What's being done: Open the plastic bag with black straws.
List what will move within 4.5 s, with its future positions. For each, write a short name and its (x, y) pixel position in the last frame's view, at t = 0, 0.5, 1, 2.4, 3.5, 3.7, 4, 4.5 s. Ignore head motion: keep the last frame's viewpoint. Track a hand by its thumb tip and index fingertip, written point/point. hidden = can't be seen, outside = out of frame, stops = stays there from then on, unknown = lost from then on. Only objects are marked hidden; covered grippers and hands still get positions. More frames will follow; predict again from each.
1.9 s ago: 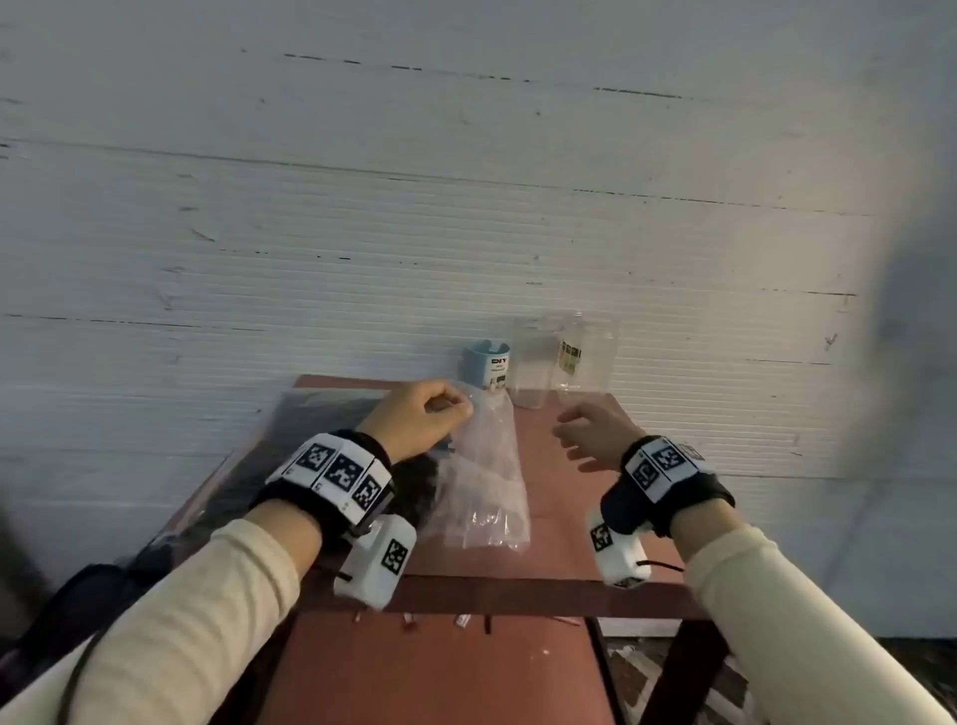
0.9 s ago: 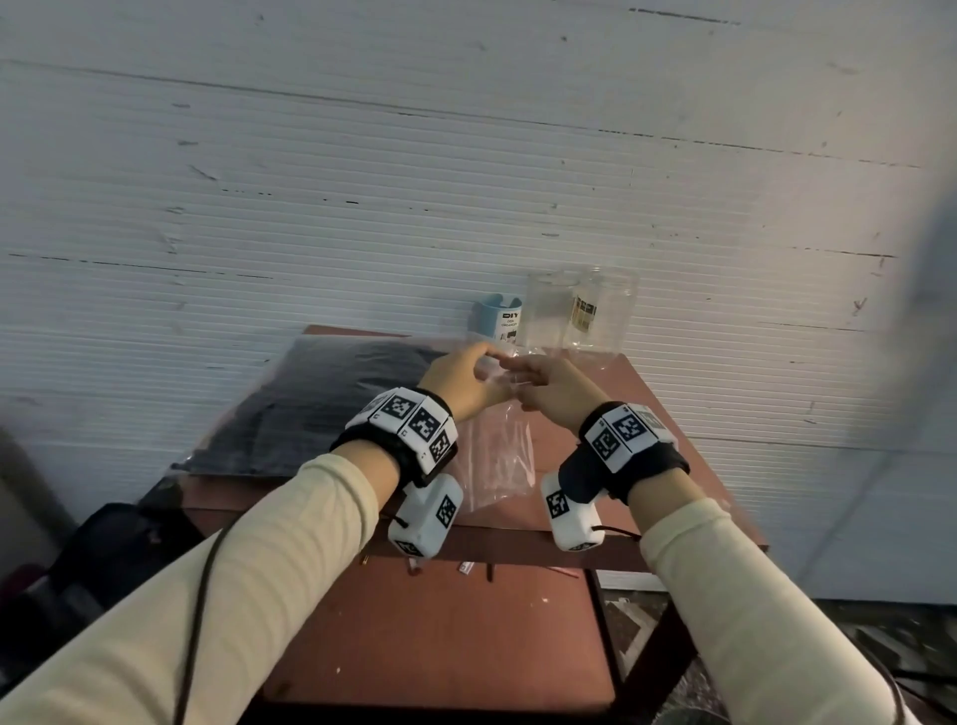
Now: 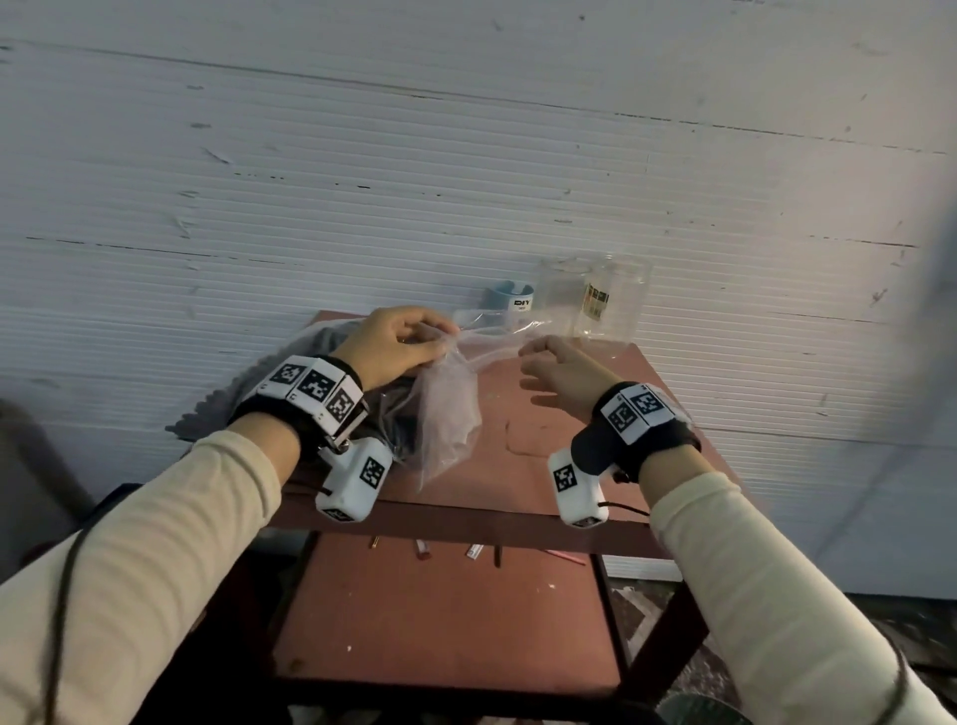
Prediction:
clear plastic bag of black straws: (374, 404) (340, 361) (359, 366) (340, 366) (316, 384) (320, 386) (320, 387) (328, 375)
left hand: (450, 349)/(459, 332) (454, 365)/(477, 333) (475, 375)/(496, 349) (540, 357)/(538, 356) (511, 351)/(512, 351) (514, 362)/(515, 359) (509, 371)/(513, 366) (465, 351)/(483, 351)
right hand: (519, 363)/(517, 358) (493, 354)/(510, 321) (561, 362)/(553, 348) (548, 357)/(565, 350) (522, 371)/(517, 361) (531, 372)/(520, 369) (535, 380)/(517, 375) (555, 368)/(536, 367)

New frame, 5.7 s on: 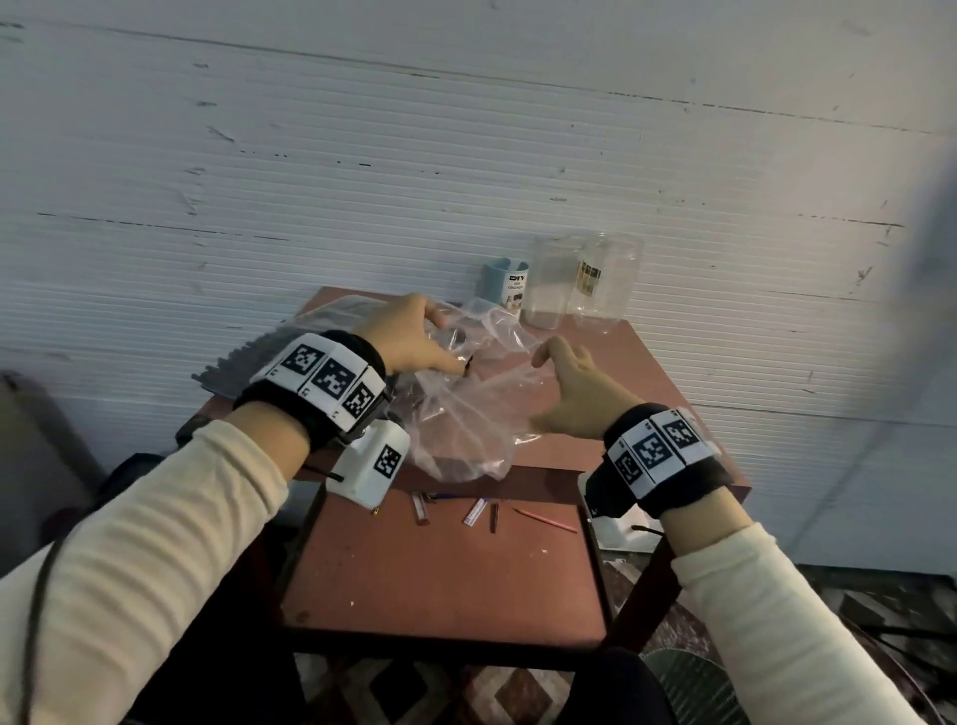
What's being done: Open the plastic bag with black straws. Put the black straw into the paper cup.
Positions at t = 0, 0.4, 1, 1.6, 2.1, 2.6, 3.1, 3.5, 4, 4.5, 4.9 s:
clear plastic bag of black straws: (401, 392) (392, 385) (403, 360) (429, 331) (461, 319) (441, 343) (443, 364) (441, 361) (446, 372) stops
left hand: (461, 357)/(444, 321) (393, 340)/(448, 328) (390, 344)/(428, 305) (403, 260)/(435, 223) (426, 260)/(420, 221) (438, 278)/(427, 238) (422, 271)/(420, 273) (397, 264)/(420, 251) (403, 280)/(432, 286) (405, 321)/(408, 321) (397, 363)/(400, 307)
right hand: (532, 422)/(537, 369) (552, 389)/(501, 373) (474, 374)/(461, 318) (507, 320)/(507, 219) (539, 287)/(513, 183) (491, 262)/(474, 238) (489, 304)/(483, 272) (507, 280)/(499, 279) (507, 331)/(502, 312) (499, 370)/(505, 363) (491, 367)/(498, 344)

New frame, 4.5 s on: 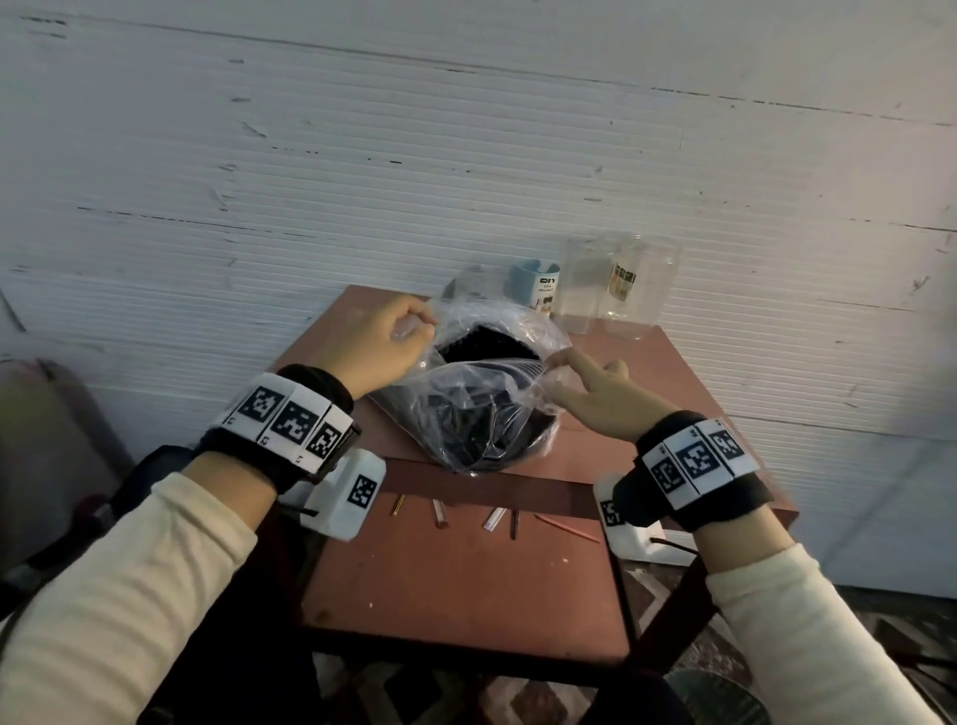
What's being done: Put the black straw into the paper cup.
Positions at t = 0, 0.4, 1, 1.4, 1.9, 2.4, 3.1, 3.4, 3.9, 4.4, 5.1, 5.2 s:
clear plastic bag of black straws: (478, 383) (482, 376) (508, 289) (504, 293) (497, 283) (492, 291) (489, 296) (484, 297) (471, 300) (480, 308) (494, 331) (496, 336)
left hand: (438, 326)/(440, 325) (428, 368)/(432, 310) (488, 279)/(454, 210) (469, 290)/(463, 254) (507, 275)/(462, 254) (499, 292)/(453, 265) (490, 280)/(457, 267) (498, 304)/(447, 262) (450, 338)/(418, 269) (448, 378)/(431, 305) (431, 365)/(440, 327) (423, 314)/(422, 314)
right hand: (534, 379)/(539, 371) (526, 376)/(533, 352) (535, 330)/(570, 256) (547, 336)/(567, 251) (541, 286)/(559, 256) (551, 307)/(558, 257) (537, 293)/(545, 235) (537, 284)/(542, 243) (501, 323)/(517, 277) (538, 225)/(546, 205) (569, 297)/(555, 284) (569, 287)/(557, 290)

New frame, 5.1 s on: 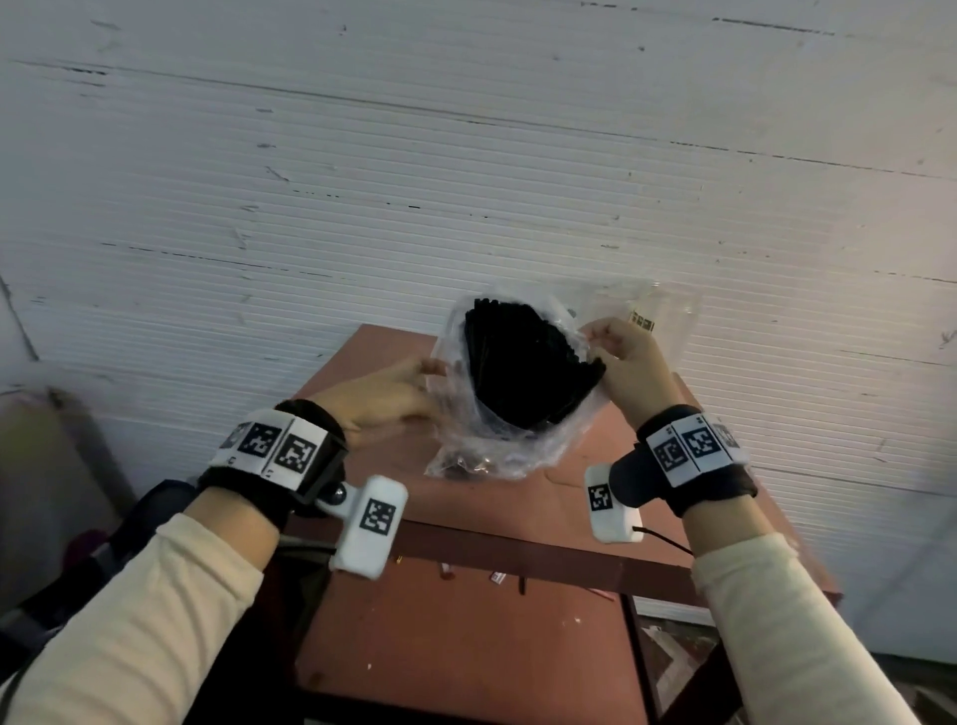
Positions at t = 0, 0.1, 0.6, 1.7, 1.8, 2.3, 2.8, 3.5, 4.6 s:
clear plastic bag of black straws: (511, 386) (514, 392) (520, 407) (525, 426) (524, 428) (511, 426) (517, 376) (512, 370) (497, 409)
left hand: (446, 420)/(456, 380) (440, 367)/(438, 367) (472, 339)/(466, 334) (471, 325)/(487, 310) (463, 329)/(484, 316) (448, 356)/(484, 337) (444, 301)/(447, 280) (454, 320)/(457, 271) (482, 339)/(474, 317)
right hand: (589, 351)/(576, 339) (590, 341)/(579, 345) (584, 335)/(591, 349) (546, 321)/(552, 338) (541, 329)/(539, 333) (595, 384)/(576, 341) (603, 305)/(611, 298) (576, 319)/(560, 301) (562, 324)/(551, 340)

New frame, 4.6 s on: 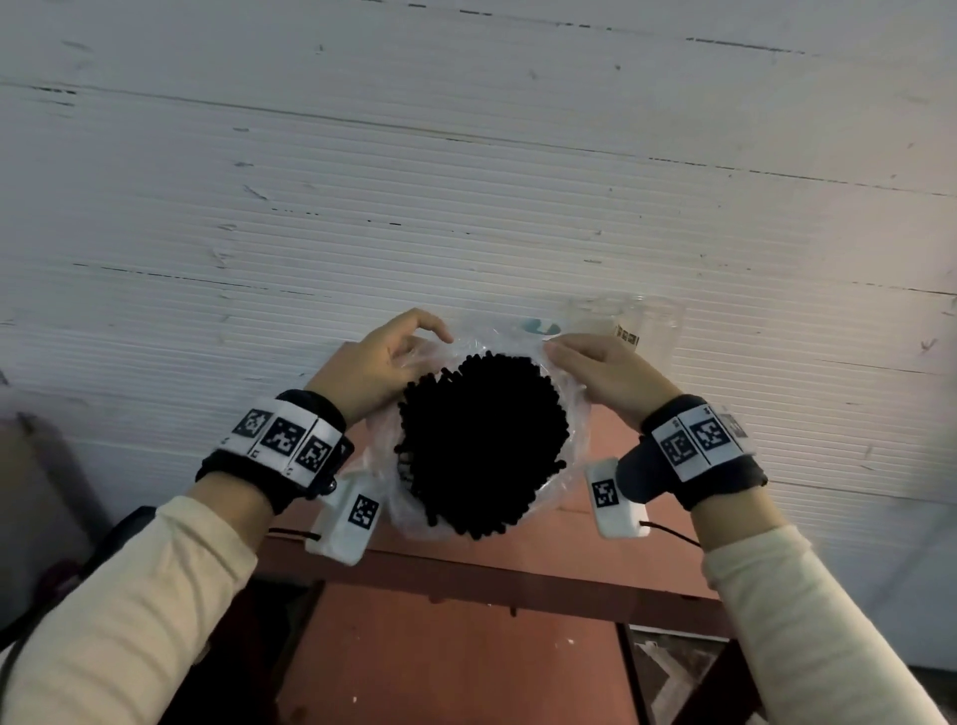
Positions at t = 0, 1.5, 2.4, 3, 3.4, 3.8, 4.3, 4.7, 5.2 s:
clear plastic bag of black straws: (478, 433) (490, 403) (505, 401) (441, 380) (433, 396) (430, 396) (438, 397) (437, 410) (435, 419)
blue and white paper cup: (541, 329) (541, 329) (541, 329) (541, 329) (541, 329) (520, 336) (527, 337) (594, 389) (609, 422)
left hand: (460, 362)/(453, 339) (414, 362)/(439, 331) (467, 368)/(486, 301) (437, 336)/(447, 296) (445, 373)/(457, 339) (447, 381)/(462, 346) (448, 387)/(464, 349) (442, 394)/(460, 356) (434, 403)/(462, 364)
right hand: (543, 344)/(533, 360) (481, 327)/(494, 253) (522, 341)/(511, 287) (471, 338)/(479, 317) (539, 341)/(576, 339) (514, 338)/(561, 340) (528, 333)/(564, 324) (587, 376)/(623, 369) (603, 381)/(653, 349)

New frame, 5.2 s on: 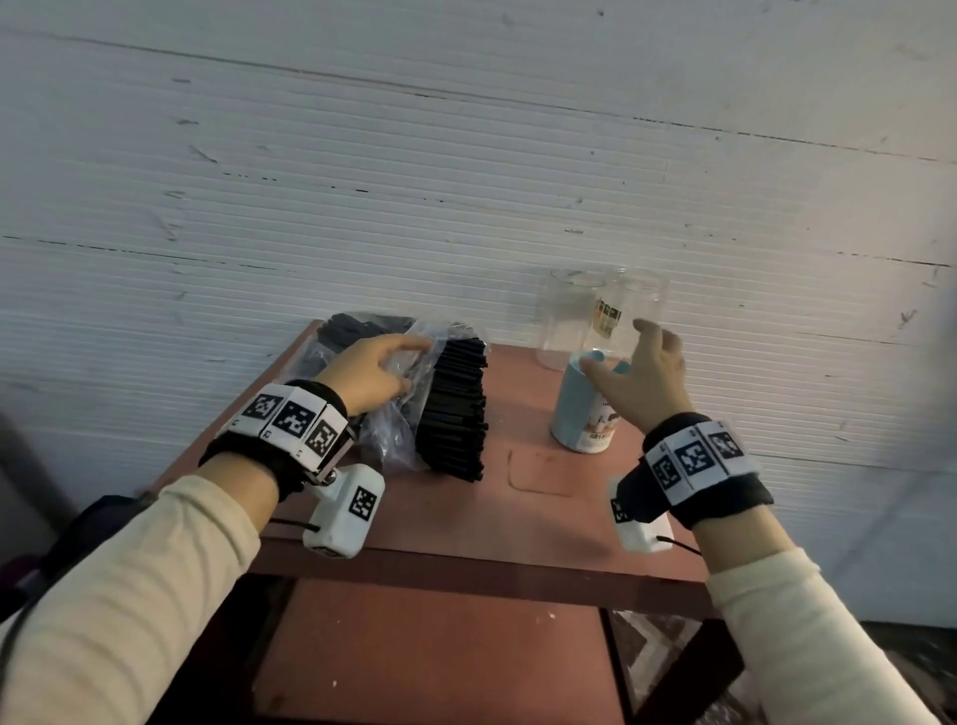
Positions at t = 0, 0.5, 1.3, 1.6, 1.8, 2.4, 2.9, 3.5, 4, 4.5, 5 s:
clear plastic bag of black straws: (401, 404) (389, 396) (389, 395) (391, 396) (390, 395) (389, 393) (381, 383) stops
bunch of black straws: hidden hidden (478, 388) (484, 408) (482, 393) (494, 394) (567, 372) (602, 402) (583, 395) (639, 390) (652, 305)
left hand: (404, 385)/(434, 343) (400, 371)/(430, 324) (397, 369)/(425, 320) (400, 370)/(434, 321) (401, 369)/(432, 319) (449, 356)/(464, 306) (573, 393)/(553, 385) (655, 404)/(635, 404) (630, 389)/(611, 414) (682, 436)/(651, 409) (624, 402)/(575, 344)
right hand: (583, 359)/(635, 324) (428, 408)/(433, 394) (507, 390)/(492, 373) (486, 429)/(478, 391) (488, 403)/(478, 377) (508, 395)/(496, 380) (606, 370)/(587, 353) (615, 320)/(601, 315) (589, 339)/(619, 274) (617, 354)/(623, 358) (650, 261)/(672, 272)

